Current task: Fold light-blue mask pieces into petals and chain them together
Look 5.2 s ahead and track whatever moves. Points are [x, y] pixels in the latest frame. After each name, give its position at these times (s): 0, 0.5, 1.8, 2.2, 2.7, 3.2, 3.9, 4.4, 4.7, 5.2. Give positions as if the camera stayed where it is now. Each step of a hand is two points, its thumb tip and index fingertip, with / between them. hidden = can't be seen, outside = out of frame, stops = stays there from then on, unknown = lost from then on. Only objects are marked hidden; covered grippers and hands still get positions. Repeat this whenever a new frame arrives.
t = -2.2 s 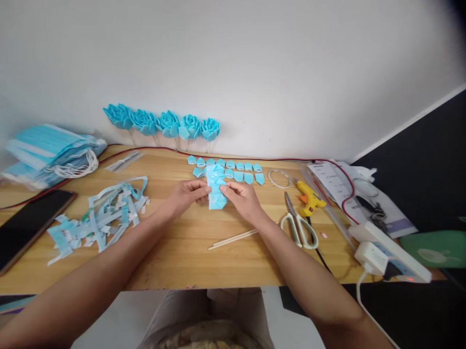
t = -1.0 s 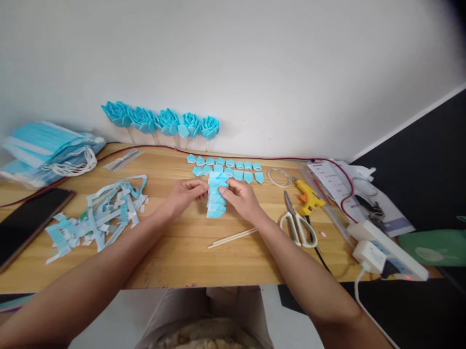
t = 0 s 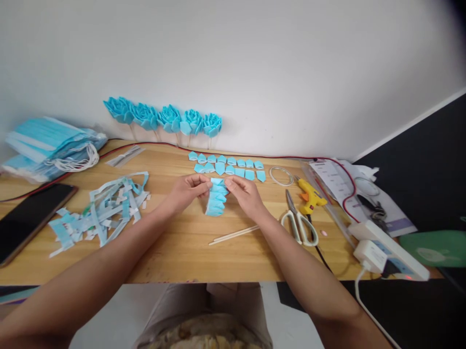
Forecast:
chained strip of light-blue petals: [216, 198] [217, 204] [216, 207] [217, 204] [217, 205] [218, 204] [217, 195] [215, 191] [219, 189] [220, 190]
right hand: [225, 181]/[223, 189] [223, 183]/[225, 193] [221, 184]/[230, 196] [226, 178]/[230, 193] [222, 182]/[230, 195] [225, 180]/[230, 194] [224, 181]/[229, 195] [225, 179]/[226, 193] [223, 182]/[230, 193] [223, 181]/[234, 193]

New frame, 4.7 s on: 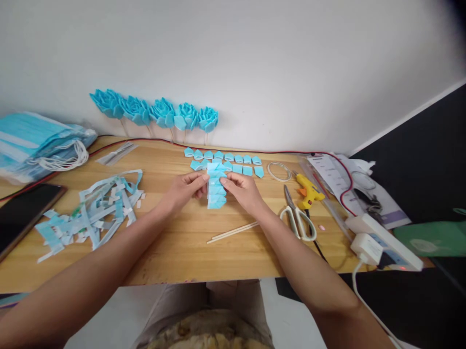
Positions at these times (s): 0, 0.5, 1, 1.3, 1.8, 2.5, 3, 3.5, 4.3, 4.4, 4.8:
chained strip of light-blue petals: [216, 186] [217, 188] [214, 177] [214, 179] [210, 174] [213, 176] [213, 184] [192, 194] [191, 187] [191, 184] [163, 185]
left hand: [211, 176]/[206, 191] [215, 183]/[206, 193] [206, 172]/[206, 188] [214, 183]/[207, 190] [208, 177]/[203, 187] [213, 184]/[207, 191] [193, 167]/[195, 181] [189, 165]/[192, 177] [193, 194]/[199, 178] [194, 190]/[199, 176] [180, 160]/[181, 162]
right hand: [221, 179]/[228, 190] [221, 178]/[232, 190] [221, 179]/[226, 191] [219, 181]/[229, 192] [222, 178]/[223, 191] [219, 182]/[229, 192] [218, 182]/[217, 185] [197, 174]/[195, 178] [239, 171]/[231, 171] [232, 172]/[225, 172] [202, 170]/[197, 164]

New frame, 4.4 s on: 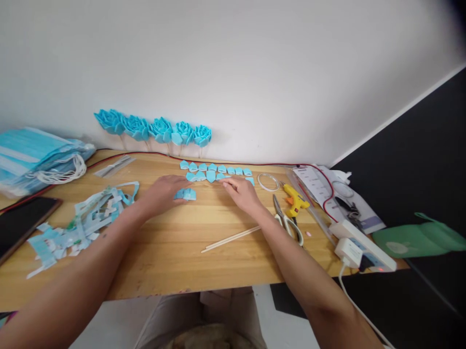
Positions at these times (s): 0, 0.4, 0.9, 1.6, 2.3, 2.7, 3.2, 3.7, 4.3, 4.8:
chained strip of light-blue petals: [186, 195] [160, 197] stops
light-blue folded mask petal: [191, 176] [190, 177] [202, 172] [205, 194] [205, 192] [204, 193] [201, 190] [200, 189] [202, 183] [205, 187]
left hand: [189, 201]/[194, 187] [176, 172]/[177, 174] [186, 174]/[189, 183] [203, 197]/[199, 203] [204, 197]/[200, 203] [203, 197]/[198, 203] [204, 194]/[198, 199] [198, 187]/[193, 196] [195, 184]/[195, 185] [201, 192]/[204, 191]
right hand: [225, 183]/[218, 183] [197, 181]/[192, 176] [209, 168]/[209, 169] [214, 184]/[206, 185] [206, 193]/[207, 194] [214, 184]/[211, 195] [208, 191]/[209, 197] [212, 187]/[207, 197] [211, 187]/[210, 193] [209, 190]/[208, 194]

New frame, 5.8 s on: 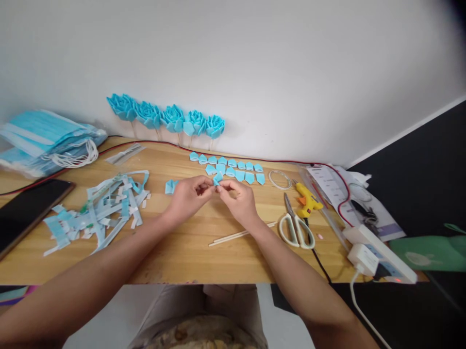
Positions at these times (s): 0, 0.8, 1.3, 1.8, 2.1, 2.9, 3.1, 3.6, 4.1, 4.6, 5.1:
left hand: [211, 189]/[212, 190] [210, 190]/[212, 192] [211, 189]/[213, 193] [209, 189]/[212, 193] [213, 188]/[214, 192] [213, 186]/[214, 190] [212, 186]/[214, 191] [205, 177]/[212, 179] [215, 185]/[208, 190] [214, 185]/[209, 191] [207, 174]/[204, 176]

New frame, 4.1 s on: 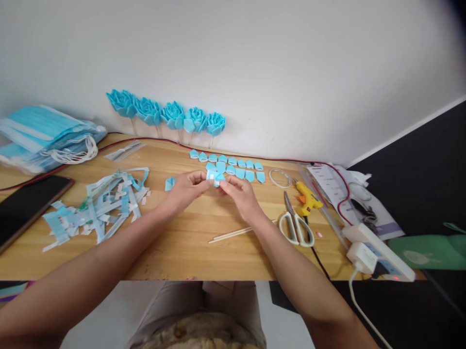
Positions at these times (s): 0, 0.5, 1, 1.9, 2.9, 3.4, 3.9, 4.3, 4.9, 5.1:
light-blue folded mask petal: [216, 177] [215, 179] [216, 173] [218, 179] [217, 177] [219, 170] [215, 172] [209, 178] [212, 189] [212, 192]
left hand: [216, 181]/[209, 187] [215, 181]/[209, 188] [208, 171]/[205, 173] [211, 185]/[213, 185] [209, 182]/[210, 184] [144, 168]/[144, 170] [123, 182]/[119, 187] [163, 179]/[166, 177] [208, 187]/[205, 190] [209, 188]/[204, 193]
right hand: [221, 182]/[220, 190] [219, 185]/[218, 192] [223, 180]/[221, 187] [219, 187]/[215, 190] [221, 184]/[218, 188] [225, 178]/[222, 184] [222, 181]/[219, 187] [218, 186]/[216, 192] [220, 184]/[210, 187] [216, 187]/[210, 189]

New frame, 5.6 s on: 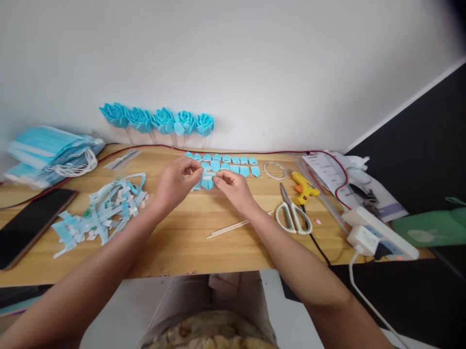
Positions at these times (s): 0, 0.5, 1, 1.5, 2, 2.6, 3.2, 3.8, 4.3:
left hand: [201, 171]/[201, 175] [204, 180]/[206, 182] [205, 181]/[207, 182] [203, 182]/[206, 187] [204, 182]/[205, 185] [203, 183]/[206, 185] [203, 183]/[206, 185] [206, 177]/[204, 182] [207, 182]/[204, 186]

